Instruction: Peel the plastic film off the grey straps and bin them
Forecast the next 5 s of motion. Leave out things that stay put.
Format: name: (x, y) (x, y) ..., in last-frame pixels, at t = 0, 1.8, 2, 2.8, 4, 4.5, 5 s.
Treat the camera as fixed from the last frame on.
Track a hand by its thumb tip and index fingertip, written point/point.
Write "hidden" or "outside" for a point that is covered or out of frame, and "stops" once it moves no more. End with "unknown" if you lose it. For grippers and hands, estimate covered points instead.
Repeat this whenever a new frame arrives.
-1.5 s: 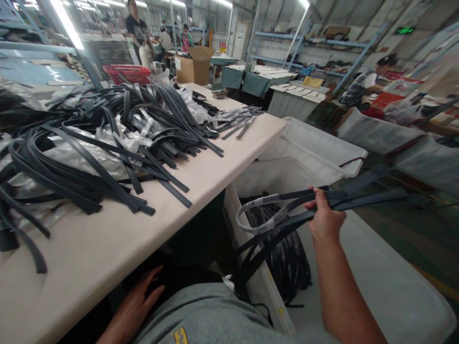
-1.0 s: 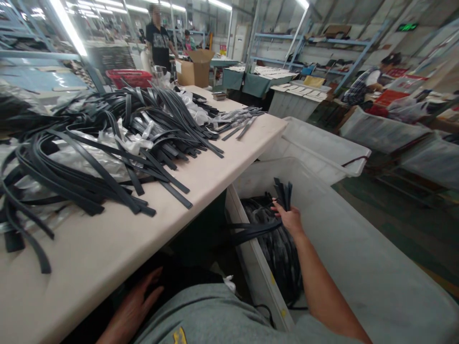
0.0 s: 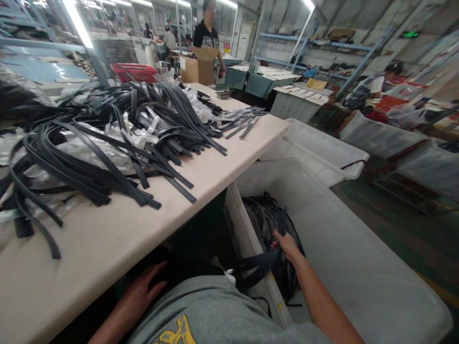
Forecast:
bunch of dark grey straps: (274, 253) hidden (155, 234) (148, 238) (50, 254) (50, 263) (58, 276)
left hand: (163, 281)/(165, 264) outside outside outside outside outside unknown

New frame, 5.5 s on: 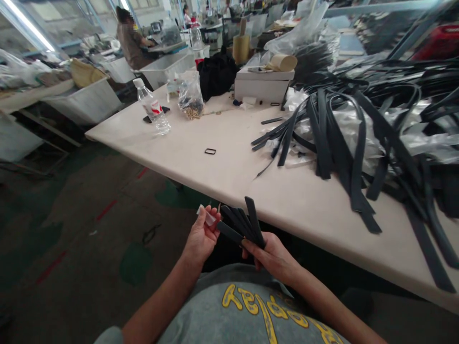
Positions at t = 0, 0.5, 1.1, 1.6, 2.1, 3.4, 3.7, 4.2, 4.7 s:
bunch of dark grey straps: (247, 229) (241, 223) (231, 223) (221, 216) (228, 222) (251, 216) (226, 255) (287, 256) (356, 204)
clear plastic sleeve: (208, 217) (212, 218) (200, 215) (189, 208) (194, 212) (214, 228) (216, 224) (183, 232) (279, 264)
dark grey strap: (229, 232) (226, 228) (218, 227) (205, 217) (212, 224) (220, 236) (205, 233) (178, 228) (280, 226)
left hand: (203, 209)/(207, 209) (210, 212)/(213, 212) (210, 215)/(215, 219) (208, 214)/(216, 218) (201, 211)/(208, 211) (210, 219)/(219, 217) (228, 236)/(225, 227) (152, 197)/(157, 188) (262, 240)/(269, 245)
right hand: (241, 242)/(246, 256) (235, 234)/(241, 248) (226, 235)/(235, 247) (219, 226)/(225, 236) (223, 232)/(232, 244) (236, 222)/(231, 221) (226, 245)/(216, 245) (261, 274)/(260, 280) (329, 206)/(312, 204)

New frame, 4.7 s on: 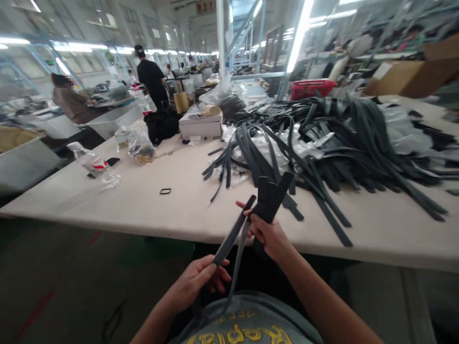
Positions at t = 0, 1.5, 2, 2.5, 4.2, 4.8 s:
bunch of dark grey straps: (267, 205) hidden hidden outside hidden (274, 262)
clear plastic sleeve: hidden hidden hidden hidden (239, 174) (231, 213)
left hand: (218, 264)/(228, 266) (272, 270)/(268, 254) (269, 272)/(262, 252) (271, 277)/(265, 260) (232, 185)/(229, 191) (230, 239)/(227, 241)

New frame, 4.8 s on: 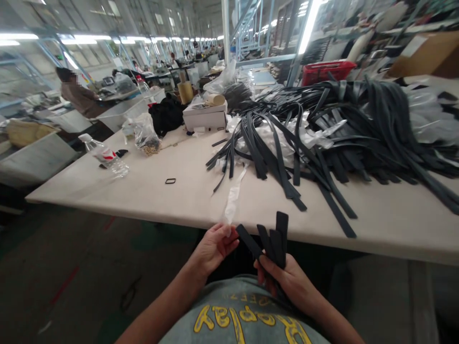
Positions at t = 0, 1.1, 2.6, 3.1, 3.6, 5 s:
bunch of dark grey straps: (273, 248) (290, 268) (294, 250) (240, 260) (192, 269) (200, 245)
clear plastic sleeve: (232, 202) (254, 205) (259, 201) (238, 187) hidden (163, 252)
dark grey strap: (249, 242) (270, 257) (267, 226) (246, 220) (168, 278) (184, 256)
left hand: (230, 226)/(228, 228) (260, 228)/(262, 230) (279, 240)/(284, 254) (239, 215)/(243, 212) unknown
right hand: (259, 256)/(256, 271) (281, 274)/(276, 290) (282, 256)/(270, 268) unknown

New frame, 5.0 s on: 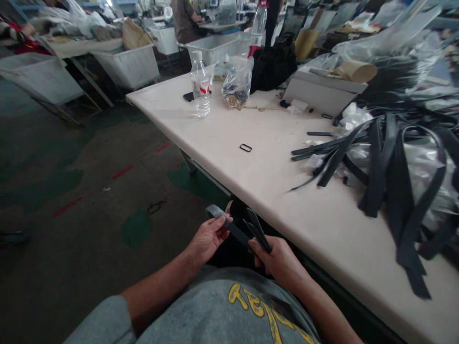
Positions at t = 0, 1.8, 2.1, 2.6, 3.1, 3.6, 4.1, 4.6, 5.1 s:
bunch of dark grey straps: (258, 234) (337, 286) (442, 284) outside hidden hidden outside hidden hidden
clear plastic sleeve: (216, 212) (219, 243) (299, 252) (349, 341) outside hidden hidden hidden hidden
dark grey strap: (235, 230) (219, 243) (304, 248) (357, 336) outside hidden hidden hidden hidden
left hand: (226, 219)/(227, 218) (218, 188)/(219, 180) (287, 260)/(286, 256) (391, 324)/(374, 317) outside (317, 335)/(315, 318) (314, 324)/(307, 304) (309, 318)/(307, 304) (320, 321)/(324, 315)
right hand: (246, 238)/(251, 255) (301, 285)/(290, 279) (398, 282)/(365, 267) outside/(420, 300) unknown

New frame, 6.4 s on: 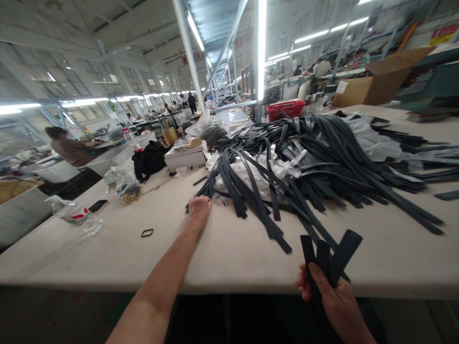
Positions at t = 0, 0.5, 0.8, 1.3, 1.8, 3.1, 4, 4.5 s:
bunch of dark grey straps: (326, 266) (326, 266) (324, 264) (290, 271) (218, 249) (215, 241) (175, 335) (170, 338)
clear plastic sleeve: hidden hidden (204, 191) (191, 225) (200, 309) (208, 303) outside outside
left hand: (211, 202)/(210, 203) (212, 203)/(212, 203) (203, 197)/(204, 198) (177, 257)/(176, 255) (193, 335)/(201, 332) outside (128, 339)/outside (145, 334)/(148, 337)
right hand: (309, 262)/(301, 271) (309, 262)/(300, 269) (309, 261)/(300, 271) (276, 265)/(264, 280) (200, 248)/(200, 257) (200, 246)/(204, 249) outside outside

